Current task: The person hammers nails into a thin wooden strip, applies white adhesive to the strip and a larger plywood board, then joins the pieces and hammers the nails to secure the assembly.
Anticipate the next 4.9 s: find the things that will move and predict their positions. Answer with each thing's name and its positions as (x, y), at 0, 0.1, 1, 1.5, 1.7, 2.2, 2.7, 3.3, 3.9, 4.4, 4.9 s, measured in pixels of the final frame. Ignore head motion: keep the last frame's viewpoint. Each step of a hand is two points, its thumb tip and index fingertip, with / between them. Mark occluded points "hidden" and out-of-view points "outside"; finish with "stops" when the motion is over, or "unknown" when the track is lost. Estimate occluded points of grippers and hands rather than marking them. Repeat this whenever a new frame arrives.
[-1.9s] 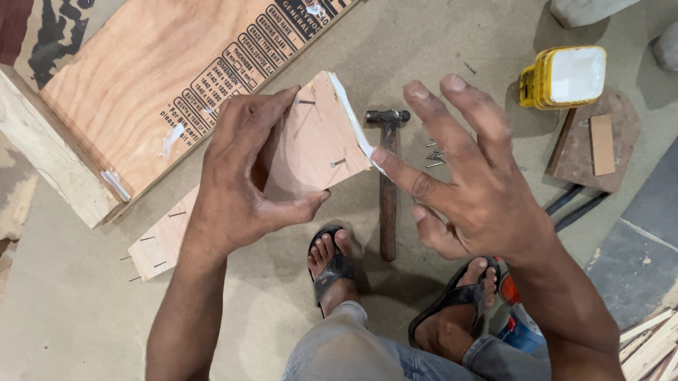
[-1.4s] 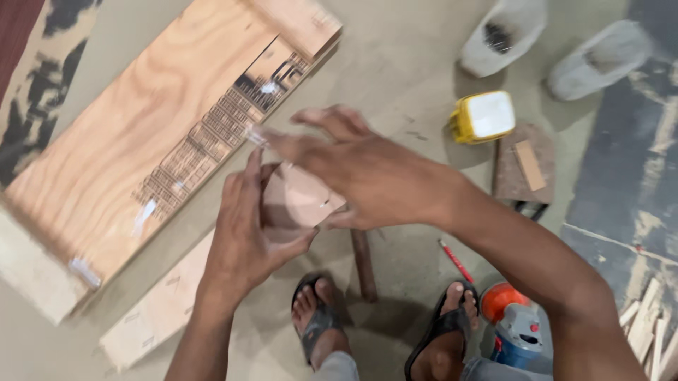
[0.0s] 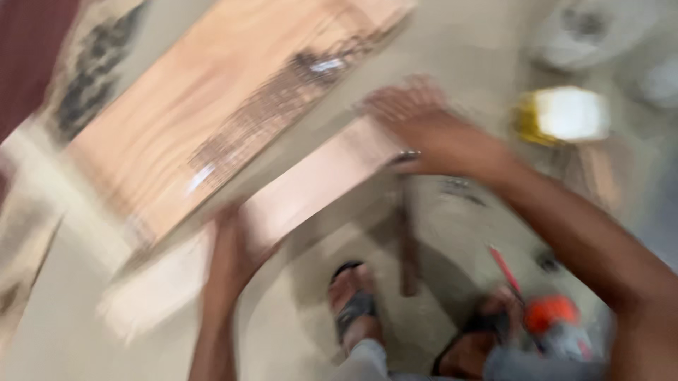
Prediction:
thin plywood strip with nails: (270, 212) (303, 181) (243, 168) (243, 174) (247, 174) (244, 177) (246, 179) (252, 160) (254, 152) (258, 152) (281, 160)
left hand: (278, 244)/(243, 204) (300, 220)/(264, 183) (270, 193)/(229, 153) (266, 203)/(228, 163) (270, 204)/(231, 162) (268, 204)/(228, 165) (268, 205)/(230, 167) (274, 184)/(232, 152) (276, 177)/(233, 143) (277, 169)/(230, 137) (412, 158)/(409, 125)
right hand: (397, 172)/(369, 112) (390, 168)/(364, 111) (324, 150)/(291, 97) (314, 152)/(269, 107) (317, 154)/(275, 109) (314, 157)/(271, 111) (312, 157)/(268, 113) (325, 143)/(283, 94) (326, 139)/(281, 90) (313, 147)/(300, 96) (498, 169)/(546, 141)

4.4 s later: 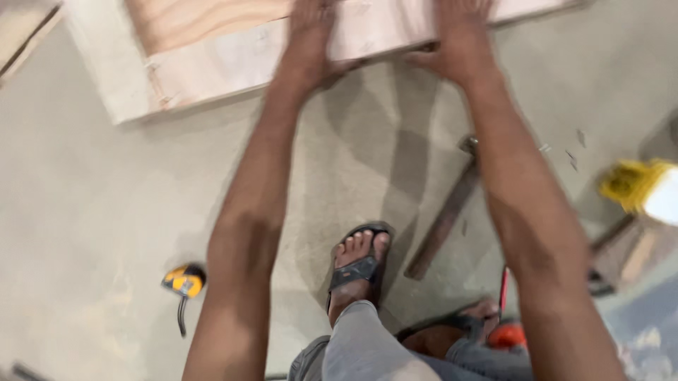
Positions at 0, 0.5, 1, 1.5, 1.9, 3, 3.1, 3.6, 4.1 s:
thin plywood strip with nails: (366, 29) (390, 57) stops
ball-peen hammer: (447, 212) (447, 212) (447, 212) (447, 212) (447, 212) (288, 112) (290, 111) (289, 115) (293, 110)
brown board lid with tan handle: (634, 251) (634, 251) (670, 268) outside outside stops
left hand: (359, 61)/outside (499, 130)/(526, 96) (538, 166)/(567, 138) (534, 155)/(563, 130) (430, 141)/(440, 112) (265, 152)/(224, 142) (266, 152)/(226, 139) (272, 154)/(235, 136) (274, 154)/(237, 136)
right hand: (409, 61)/outside (565, 185)/(633, 185) (620, 262)/outside outside (573, 200)/(607, 172) (309, 168)/(301, 136) (311, 157)/(304, 126) (313, 165)/(304, 136) (322, 153)/(316, 129)

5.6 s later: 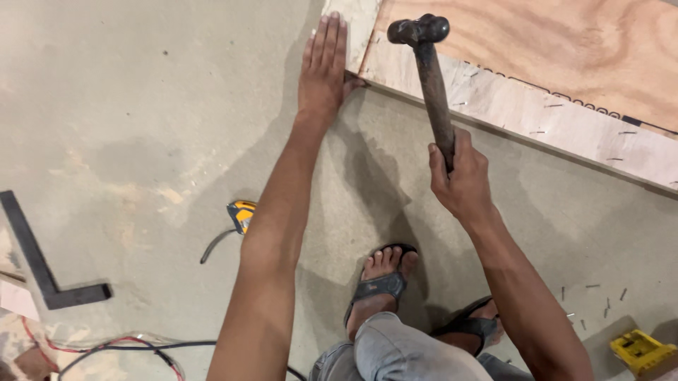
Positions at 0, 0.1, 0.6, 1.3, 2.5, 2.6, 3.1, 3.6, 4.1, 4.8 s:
ball-peen hammer: (434, 95) (428, 92) (435, 121) (427, 108) (420, 102) (481, 152) (464, 155) (416, 107) (467, 58) outside
left hand: (364, 84)/(343, 23) (363, 86)/(341, 27) (364, 92)/(345, 36) (369, 85)/(352, 23) (370, 76)/(351, 16) (370, 78)/(352, 16) (366, 82)/(349, 18) (368, 77)/(347, 9) (365, 72)/(342, 6) (363, 81)/(342, 11)
right hand: (433, 148)/(443, 136) (427, 147)/(439, 132) (418, 162)/(433, 147) (422, 165)/(433, 155) (418, 154)/(429, 153) (427, 160)/(430, 168) (414, 161)/(418, 165) (410, 152)/(424, 145) (466, 102)/(483, 103) (504, 9)/outside

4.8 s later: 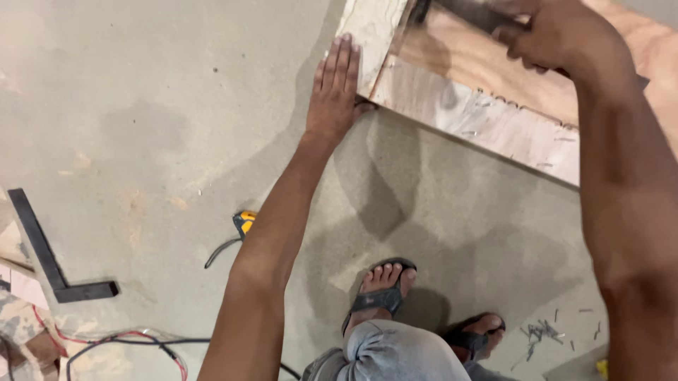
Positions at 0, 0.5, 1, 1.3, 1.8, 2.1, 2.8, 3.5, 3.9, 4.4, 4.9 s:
thin plywood strip with nails: (519, 134) (519, 134) (519, 134) (519, 134) (519, 134) (519, 134) (519, 134) (519, 134) (519, 134) (519, 134) (586, 170)
ball-peen hammer: (487, 19) (454, 94) (542, 114) (426, 112) (447, 73) (427, 97) (496, 79) (466, 162) outside outside (663, 304)
left hand: (372, 107)/(353, 44) (365, 112)/(344, 56) (364, 111)/(342, 56) (366, 108)/(348, 55) (352, 118)/(362, 77) (350, 120)/(362, 79) (347, 118)/(361, 75) (358, 89)/(335, 48) (347, 90)/(325, 41) (662, 203)/outside (607, 217)/(649, 181)
right hand: (510, 43)/(503, 6) (453, 147)/(464, 138) (460, 166)/(464, 160) (425, 158)/(436, 154) (441, 140)/(453, 135) (429, 137)/(439, 130) (441, 143)/(454, 134) (439, 193)/(449, 196) outside outside (626, 311)/(624, 313)

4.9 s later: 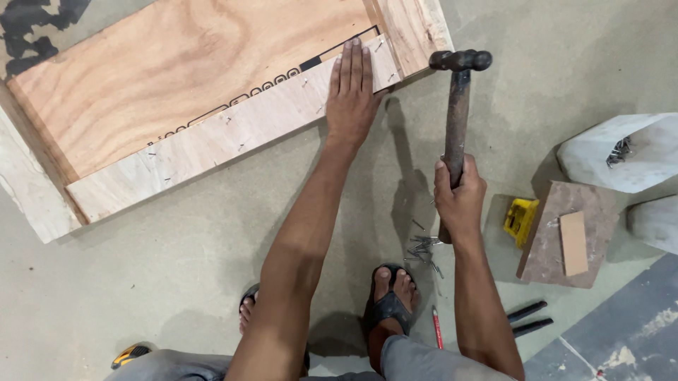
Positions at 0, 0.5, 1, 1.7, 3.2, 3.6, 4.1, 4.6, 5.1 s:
ball-peen hammer: (457, 129) (418, 131) (429, 123) (490, 76) (435, 121) (420, 96) (427, 71) (465, 69) (466, 70)
left hand: (388, 93)/(364, 48) (379, 89)/(364, 49) (382, 93)/(361, 51) (378, 90)/(361, 57) (360, 97)/(367, 64) (356, 126)/(365, 88) (358, 120)/(364, 82) (356, 117)/(364, 80) (353, 114)/(364, 77)
right hand: (438, 162)/(444, 163) (414, 159)/(423, 151) (422, 157)/(430, 151) (438, 129)/(448, 123) (426, 148)/(438, 136) (417, 124)/(424, 124) (425, 111)/(436, 109) (435, 122)/(446, 121) (431, 121)/(440, 116)

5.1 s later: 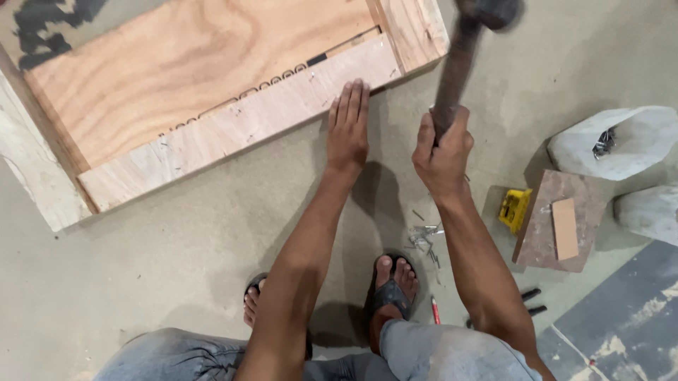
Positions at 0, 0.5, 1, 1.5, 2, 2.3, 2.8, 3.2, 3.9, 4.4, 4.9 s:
thin plywood strip with nails: (244, 123) (244, 123) (244, 132) (243, 137) stops
ball-peen hammer: (456, 74) (428, 95) (435, 141) (492, 115) (475, 113) (490, 109) (518, 128) (515, 126) (430, 119) (430, 105) (431, 111)
left hand: (355, 123)/(363, 87) (374, 114)/(364, 80) (387, 91)/(363, 47) (356, 143)/(361, 108) (360, 144)/(365, 122) (361, 140)/(365, 118) (360, 140)/(361, 117) (359, 143)/(362, 120) (360, 143)/(361, 124) (360, 140)/(361, 120) (378, 133)/(363, 102)
right hand: (426, 123)/(435, 118) (421, 134)/(427, 134) (417, 171)/(419, 176) (449, 162)/(455, 158) (441, 155)/(449, 149) (449, 165)/(459, 159) (448, 157)/(449, 156) (450, 165)/(455, 158) (422, 154)/(432, 149) (421, 148)/(429, 147) (422, 140)/(427, 143)

